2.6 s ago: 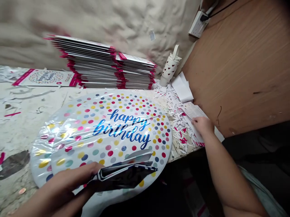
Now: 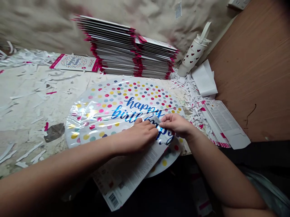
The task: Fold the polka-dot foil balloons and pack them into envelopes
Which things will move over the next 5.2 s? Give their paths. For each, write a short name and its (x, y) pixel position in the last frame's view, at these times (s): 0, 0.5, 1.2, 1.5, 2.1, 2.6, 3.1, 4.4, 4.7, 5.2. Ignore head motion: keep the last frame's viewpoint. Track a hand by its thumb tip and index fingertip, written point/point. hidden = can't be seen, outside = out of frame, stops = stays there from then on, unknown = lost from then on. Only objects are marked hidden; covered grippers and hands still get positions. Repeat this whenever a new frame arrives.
white and pink envelope: (129, 168) (136, 148) (141, 117) (139, 154) (128, 135) (138, 145) (121, 132) (108, 122) (113, 122) (98, 130)
left hand: (147, 138)/(152, 141) (149, 121)/(148, 124) (130, 132)/(131, 109) (127, 128)/(127, 138) (132, 143)/(130, 162) (131, 141)/(131, 159) (117, 144)/(110, 125) (113, 142)/(117, 144) (112, 139)/(112, 140) (99, 136)/(100, 131)
right hand: (158, 127)/(162, 125) (160, 121)/(159, 109) (158, 127)/(161, 109) (155, 101)/(153, 103) (138, 131)/(134, 133) (157, 118)/(152, 119) (149, 137)/(133, 128) (127, 144)/(121, 136) (127, 149)/(121, 142) (133, 157)/(136, 157)

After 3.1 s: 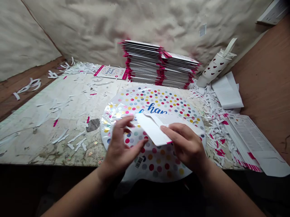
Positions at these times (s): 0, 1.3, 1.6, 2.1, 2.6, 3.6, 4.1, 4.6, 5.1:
white and pink envelope: (155, 130) (143, 121) (148, 121) (142, 125) (145, 113) (110, 71) stops
polka-dot happy birthday foil balloon: (159, 115) (159, 115) (159, 115) (159, 115) (159, 115) (156, 125) (157, 123) (159, 125) (154, 121)
left hand: (146, 141)/(143, 123) (141, 139)/(142, 141) (139, 136)/(139, 137) (132, 131)/(130, 128) (123, 132)/(126, 121) (147, 154)/(148, 155) (153, 158)/(150, 163) (115, 147)/(122, 122) (119, 147)/(130, 135)
right hand: (172, 139)/(160, 129) (151, 143)/(146, 135) (151, 147)/(146, 140) (158, 155)/(159, 156) (171, 96)/(165, 92) (178, 165)/(167, 156) (161, 170)/(159, 156) (174, 161)/(164, 157) (200, 144)/(190, 136)

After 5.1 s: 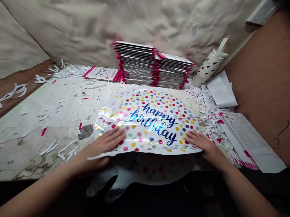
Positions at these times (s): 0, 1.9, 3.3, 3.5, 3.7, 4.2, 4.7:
polka-dot happy birthday foil balloon: (150, 124) (133, 112) (142, 136) (146, 143) (154, 152) (149, 147) (150, 146)
right hand: (198, 145)/(187, 138) (122, 132)/(113, 121) (166, 158)/(155, 156) (166, 160)/(158, 160) (171, 165)/(160, 162) (173, 170)/(164, 165) (173, 162)/(165, 160)

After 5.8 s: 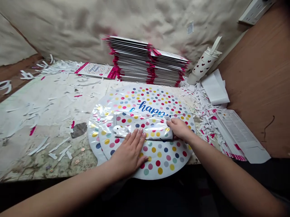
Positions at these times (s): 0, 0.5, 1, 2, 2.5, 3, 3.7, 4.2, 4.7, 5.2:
polka-dot happy birthday foil balloon: (143, 127) (145, 127) (148, 146) (146, 124) (146, 125) (152, 166) (169, 141) (176, 137) (179, 124) (176, 125)
white and pink envelope: (240, 134) (240, 134) (240, 134) (240, 134) (245, 128) (154, 133) (154, 133) (148, 142) (141, 151) (141, 152)
left hand: (150, 159)/(148, 137) (143, 147)/(144, 132) (136, 156)/(152, 147) (132, 120)/(129, 121) (141, 123)/(140, 125) (131, 164)/(140, 165) (151, 134)/(151, 128) (144, 145)/(150, 133) (158, 132)/(158, 131) (159, 132)/(160, 136)
right hand: (167, 121)/(168, 125) (160, 148)/(152, 144) (164, 152)/(152, 145) (137, 129)/(137, 117) (221, 119)/(227, 115) (154, 153)/(143, 141) (177, 142)/(172, 140) (182, 135)/(179, 130) (180, 123)/(181, 123) (178, 125)/(180, 127)

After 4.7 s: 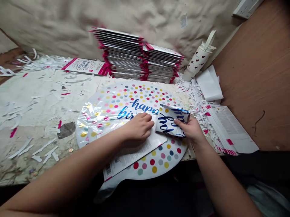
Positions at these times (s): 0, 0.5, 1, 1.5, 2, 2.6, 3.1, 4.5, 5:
polka-dot happy birthday foil balloon: (172, 121) (169, 122) (165, 126) (166, 130) (164, 133) hidden hidden hidden hidden
white and pink envelope: (132, 149) (131, 150) (131, 151) (129, 155) (131, 153) (151, 116) (147, 112) (149, 158) (129, 119)
left hand: (150, 130)/(150, 129) (151, 129)/(152, 134) (151, 133)/(155, 134) (152, 142)/(152, 142) (156, 137)/(155, 139) (149, 121)/(156, 116) (140, 133)/(140, 111) (139, 140)/(138, 151) (114, 139)/(95, 112)
right hand: (173, 120)/(174, 119) (171, 122)/(174, 124) (170, 129)/(172, 133) (161, 124)/(162, 125) (159, 126)/(163, 123) (165, 125)/(164, 113) (156, 130)/(157, 110) (160, 123)/(157, 126) (148, 136)/(133, 126)

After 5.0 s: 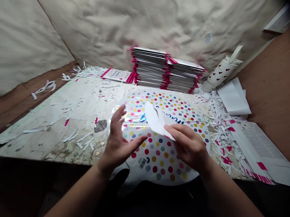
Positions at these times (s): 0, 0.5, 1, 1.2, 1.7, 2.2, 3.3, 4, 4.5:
white and pink envelope: (159, 122) (157, 136) (158, 127) (157, 124) (154, 125) (158, 126) (113, 71) stops
left hand: (145, 138)/(135, 114) (143, 160)/(149, 155) (153, 145)/(151, 144) (148, 138)/(149, 137) (149, 140)/(148, 142) (149, 142)/(152, 145) (104, 81)/(107, 79) (121, 80)/(119, 77) (155, 163)/(156, 158)
right hand: (173, 141)/(162, 129) (167, 159)/(159, 148) (166, 145)/(165, 145) (163, 146)/(157, 139) (155, 151)/(151, 145) (156, 147)/(149, 143) (192, 127)/(193, 119) unknown

